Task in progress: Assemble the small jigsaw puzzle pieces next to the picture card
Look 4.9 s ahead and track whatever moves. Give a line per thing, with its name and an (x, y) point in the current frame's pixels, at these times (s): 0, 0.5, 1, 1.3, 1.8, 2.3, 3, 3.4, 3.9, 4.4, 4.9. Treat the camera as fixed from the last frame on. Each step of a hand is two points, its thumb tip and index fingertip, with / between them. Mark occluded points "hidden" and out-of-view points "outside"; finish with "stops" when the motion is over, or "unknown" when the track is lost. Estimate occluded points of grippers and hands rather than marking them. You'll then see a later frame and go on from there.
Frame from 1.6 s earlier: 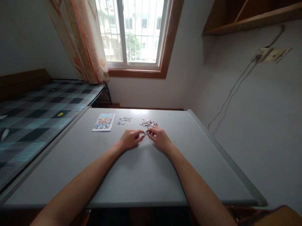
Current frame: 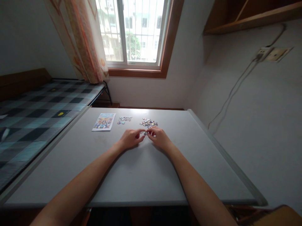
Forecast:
small jigsaw puzzle piece: (144, 134) (144, 133) (144, 133) (144, 132) (144, 132) (144, 132) (144, 132) (143, 132) (128, 126) stops
left hand: (143, 137)/(145, 132) (142, 135)/(144, 133) (142, 135)/(144, 132) (143, 135)/(143, 133) (143, 135)/(143, 133) (142, 134)/(143, 133) (143, 134)/(143, 134) (142, 133)/(142, 133) (127, 125)/(125, 127) (126, 125)/(124, 127) (126, 127)/(126, 125)

